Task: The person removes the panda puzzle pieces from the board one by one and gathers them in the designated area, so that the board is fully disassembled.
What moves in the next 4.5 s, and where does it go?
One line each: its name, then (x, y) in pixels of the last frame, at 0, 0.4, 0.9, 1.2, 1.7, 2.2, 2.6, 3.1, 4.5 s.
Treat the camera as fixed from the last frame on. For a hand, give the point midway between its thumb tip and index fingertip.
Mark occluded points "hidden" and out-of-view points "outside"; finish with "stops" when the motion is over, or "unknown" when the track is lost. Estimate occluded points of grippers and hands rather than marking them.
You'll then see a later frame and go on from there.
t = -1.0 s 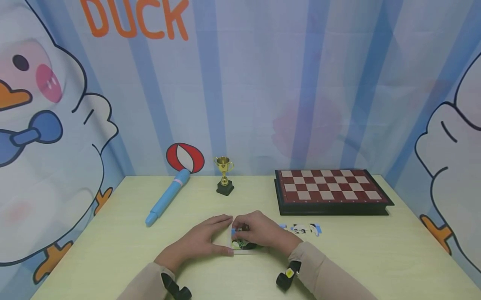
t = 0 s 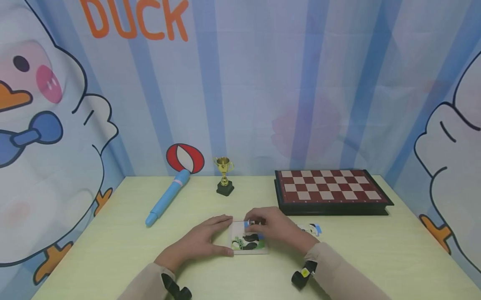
blue and green panda puzzle piece: (250, 225) (274, 229) (282, 241) (283, 242) (283, 243) stops
right hand: (244, 220) (267, 224) (276, 234) (277, 236) (278, 236) (279, 237) (279, 238) (274, 232) (246, 227)

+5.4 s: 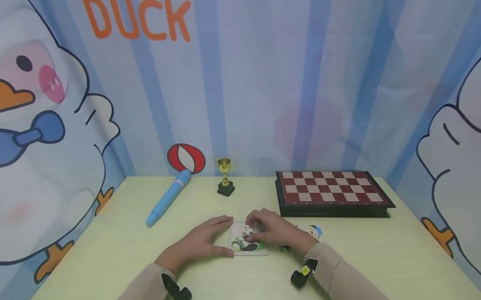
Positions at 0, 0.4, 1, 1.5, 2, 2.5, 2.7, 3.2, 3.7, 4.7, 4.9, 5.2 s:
black and white panda puzzle piece: (248, 233) (248, 231) (249, 230) (249, 226) (263, 222) (289, 230) (299, 234) (303, 240) (304, 245) stops
right hand: (245, 225) (245, 223) (246, 224) (245, 219) (257, 215) (283, 222) (292, 227) (296, 231) stops

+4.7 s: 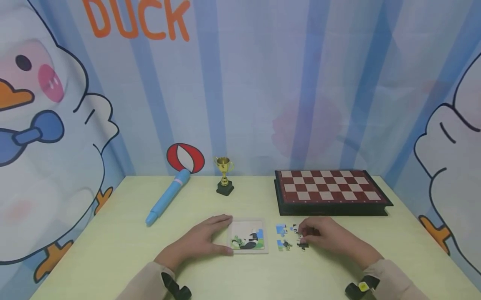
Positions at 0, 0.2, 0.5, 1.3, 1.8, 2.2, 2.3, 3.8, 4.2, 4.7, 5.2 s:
blue and black panda puzzle piece: (258, 235) (258, 235) (258, 235) (257, 234) (258, 235) (258, 235) (258, 235) (257, 233) (259, 231) (272, 234) (313, 240)
right hand: (294, 230) (295, 230) (294, 228) (255, 225) (254, 228) (254, 228) (254, 229) (253, 225) (254, 223) (267, 225) (305, 231)

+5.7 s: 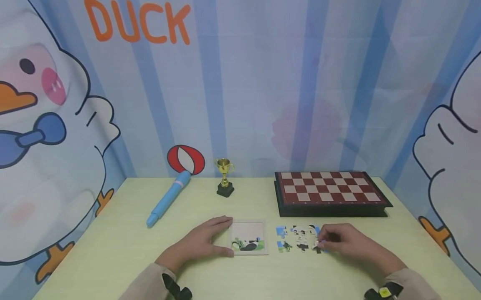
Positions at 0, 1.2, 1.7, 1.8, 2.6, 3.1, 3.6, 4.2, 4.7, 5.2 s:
green corner panda puzzle piece: (237, 246) (237, 246) (237, 246) (237, 246) (236, 244) (237, 243) (237, 244) (237, 242) (239, 240) (257, 242)
right hand: (312, 236) (310, 233) (296, 226) (286, 225) (238, 235) (237, 233) (237, 231) (237, 229) (239, 225) (256, 229)

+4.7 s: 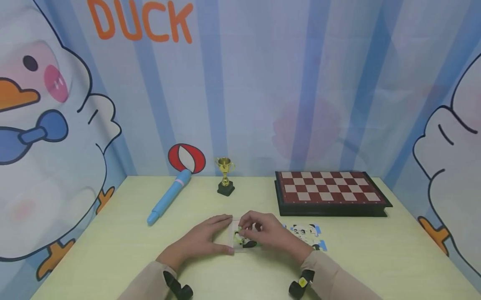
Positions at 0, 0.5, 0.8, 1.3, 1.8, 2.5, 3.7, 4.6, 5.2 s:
green corner panda puzzle piece: (240, 238) (258, 240) (275, 249) (284, 260) stops
right hand: (239, 223) (257, 227) (271, 235) (279, 245) (279, 247) (280, 248) (254, 227) (246, 238) (245, 236)

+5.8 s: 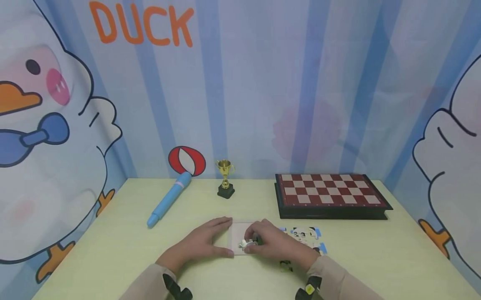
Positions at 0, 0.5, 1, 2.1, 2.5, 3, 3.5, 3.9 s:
black and green panda puzzle piece: (249, 244) (249, 243) (248, 241) (268, 242) (296, 247) (309, 261) (308, 266) (309, 266)
right hand: (244, 237) (243, 237) (243, 235) (267, 231) (292, 237) (303, 251) stops

